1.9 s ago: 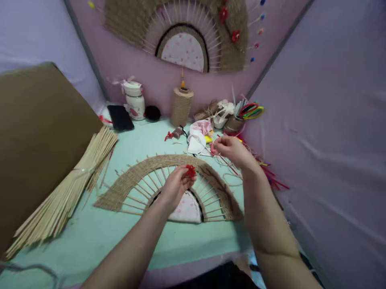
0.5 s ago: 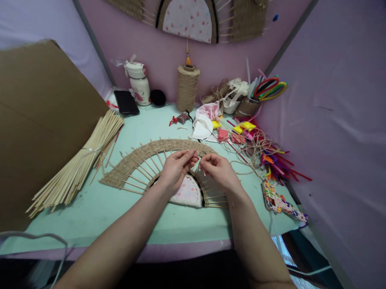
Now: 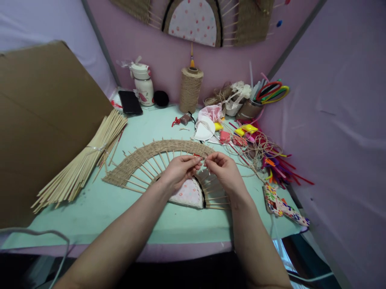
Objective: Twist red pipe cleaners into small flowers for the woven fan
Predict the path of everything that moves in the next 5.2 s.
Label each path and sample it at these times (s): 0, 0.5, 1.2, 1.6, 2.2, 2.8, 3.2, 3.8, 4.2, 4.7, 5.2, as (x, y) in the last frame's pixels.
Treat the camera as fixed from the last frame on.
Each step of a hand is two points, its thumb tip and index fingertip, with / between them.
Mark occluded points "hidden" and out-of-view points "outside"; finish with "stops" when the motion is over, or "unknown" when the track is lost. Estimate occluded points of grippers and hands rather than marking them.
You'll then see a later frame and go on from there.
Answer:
red pipe cleaner flower: (197, 165) hidden hidden hidden hidden hidden hidden hidden (196, 158) stops
left hand: (202, 158)/(201, 159) (205, 161)/(200, 159) (202, 156)/(201, 157) (205, 159)/(204, 160) (207, 161)/(205, 163) (206, 161)/(205, 161) (206, 161)/(200, 149) (209, 164)/(203, 155) (209, 161)/(207, 164) (211, 166)/(207, 165) (206, 167)/(205, 165)
right hand: (205, 161)/(207, 161) (202, 166)/(201, 167) (202, 162)/(204, 159) (204, 159)/(209, 155) (204, 160)/(204, 158) (208, 157)/(207, 156) (204, 158)/(203, 158) (204, 161)/(203, 161) (206, 160)/(205, 159) (206, 160)/(205, 158) (208, 161)/(202, 158)

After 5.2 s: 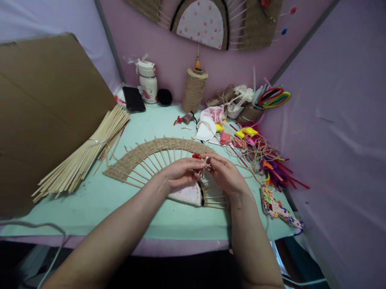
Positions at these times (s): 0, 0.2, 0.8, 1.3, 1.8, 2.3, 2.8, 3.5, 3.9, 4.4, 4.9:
red pipe cleaner flower: (196, 157) (196, 157) (197, 155) (197, 156) (197, 163) (197, 165) hidden hidden hidden (196, 156) (195, 160)
small bunch of white flower stamens: (205, 165) (205, 167) (203, 161) (205, 159) (203, 159) (201, 157) (203, 158) (207, 158) (208, 159) (206, 161) hidden
left hand: (207, 165)/(205, 164) (209, 170)/(208, 168) (206, 167)/(206, 168) (207, 160)/(204, 161) (204, 157)/(202, 158) (200, 156)/(200, 154) (202, 157)/(202, 156) (207, 157)/(207, 159) (207, 161)/(208, 161) (208, 160)/(207, 162) (206, 162)/(203, 157)
right hand: (209, 160)/(203, 156) (208, 164)/(206, 165) (204, 161)/(205, 163) (206, 159)/(206, 159) (206, 158)/(204, 159) (202, 160)/(201, 154) (205, 159)/(203, 157) (210, 155)/(208, 156) (208, 156)/(206, 157) (207, 159)/(205, 157) (206, 161)/(201, 162)

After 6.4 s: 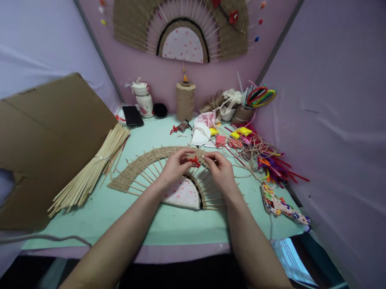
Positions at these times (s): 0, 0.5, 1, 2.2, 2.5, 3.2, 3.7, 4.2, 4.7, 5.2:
small bunch of white flower stamens: (202, 158) (196, 164) (194, 166) (192, 164) (193, 162) (192, 165) (193, 167) hidden hidden hidden
left hand: (195, 164)/(195, 153) (195, 166)/(195, 162) (193, 162)/(191, 161) (193, 164)/(191, 163) (193, 163)/(190, 160) (195, 167)/(192, 165) (195, 167)/(193, 164) (196, 167)/(195, 162) (196, 166)/(193, 165) (196, 166)/(194, 166)
right hand: (206, 158)/(203, 159) (199, 163)/(196, 165) (197, 165)/(193, 166) (196, 164)/(192, 164) (197, 163)/(194, 163) (198, 166)/(192, 165) (198, 165)/(204, 160) stops

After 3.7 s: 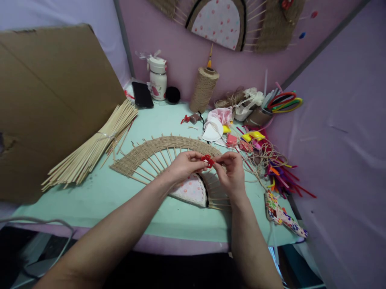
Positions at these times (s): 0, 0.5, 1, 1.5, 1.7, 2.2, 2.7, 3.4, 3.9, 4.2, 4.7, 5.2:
left hand: (212, 164)/(208, 160) (213, 165)/(211, 158) (213, 163)/(209, 161) (214, 164)/(209, 162) (211, 162)/(208, 162) (212, 160)/(209, 159) (214, 162)/(208, 161) (212, 168)/(207, 168) (211, 173)/(210, 169) (205, 168)/(205, 164) stops
right hand: (213, 163)/(221, 158) (213, 163)/(221, 157) (212, 163)/(222, 156) (211, 163)/(220, 157) (210, 163)/(219, 156) (212, 162)/(217, 156) (215, 164)/(214, 161) (214, 167)/(219, 161) (213, 165)/(217, 159) (221, 164)/(219, 157) (212, 168)/(206, 162) (212, 166)/(207, 164)

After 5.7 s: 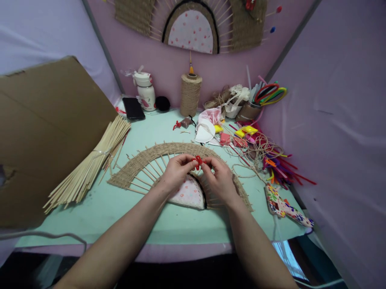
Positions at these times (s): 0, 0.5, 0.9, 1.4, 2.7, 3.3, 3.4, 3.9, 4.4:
red pipe cleaner flower: (198, 162) (206, 176) (200, 163) (199, 162) (194, 157) (197, 160) (197, 161) (200, 180) (191, 154)
left hand: (200, 162)/(197, 162) (204, 177)/(208, 175) (200, 162)/(197, 160) (201, 164)/(198, 162) (196, 158)/(194, 158) (199, 163)/(196, 159) (199, 163)/(197, 160) (202, 180)/(200, 177) (192, 156)/(191, 156)
right hand: (202, 164)/(199, 165) (205, 174)/(207, 177) (206, 162)/(204, 166) (204, 166)/(202, 165) (203, 163)/(202, 156) (203, 164)/(201, 165) (203, 164)/(201, 166) (201, 182)/(202, 184) (200, 165)/(202, 157)

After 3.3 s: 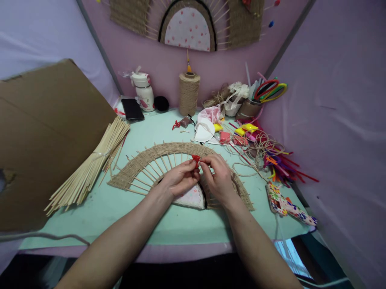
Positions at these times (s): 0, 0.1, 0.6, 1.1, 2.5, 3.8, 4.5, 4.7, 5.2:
red pipe cleaner flower: (196, 160) (196, 161) (199, 180) (189, 154) (199, 159) (195, 163) (197, 163) (199, 165) (195, 164)
left hand: (198, 162)/(195, 159) (199, 163)/(196, 159) (201, 180)/(199, 176) (191, 156)/(190, 156) (199, 160)/(198, 159) (197, 162)/(192, 165) (200, 163)/(193, 157) (201, 166)/(195, 159) (197, 167)/(194, 159)
right hand: (202, 164)/(200, 165) (202, 163)/(200, 166) (199, 182)/(201, 184) (199, 164)/(201, 156) (207, 158)/(205, 159) (199, 168)/(192, 168) (204, 161)/(200, 157) (202, 163)/(199, 163) (200, 164)/(198, 163)

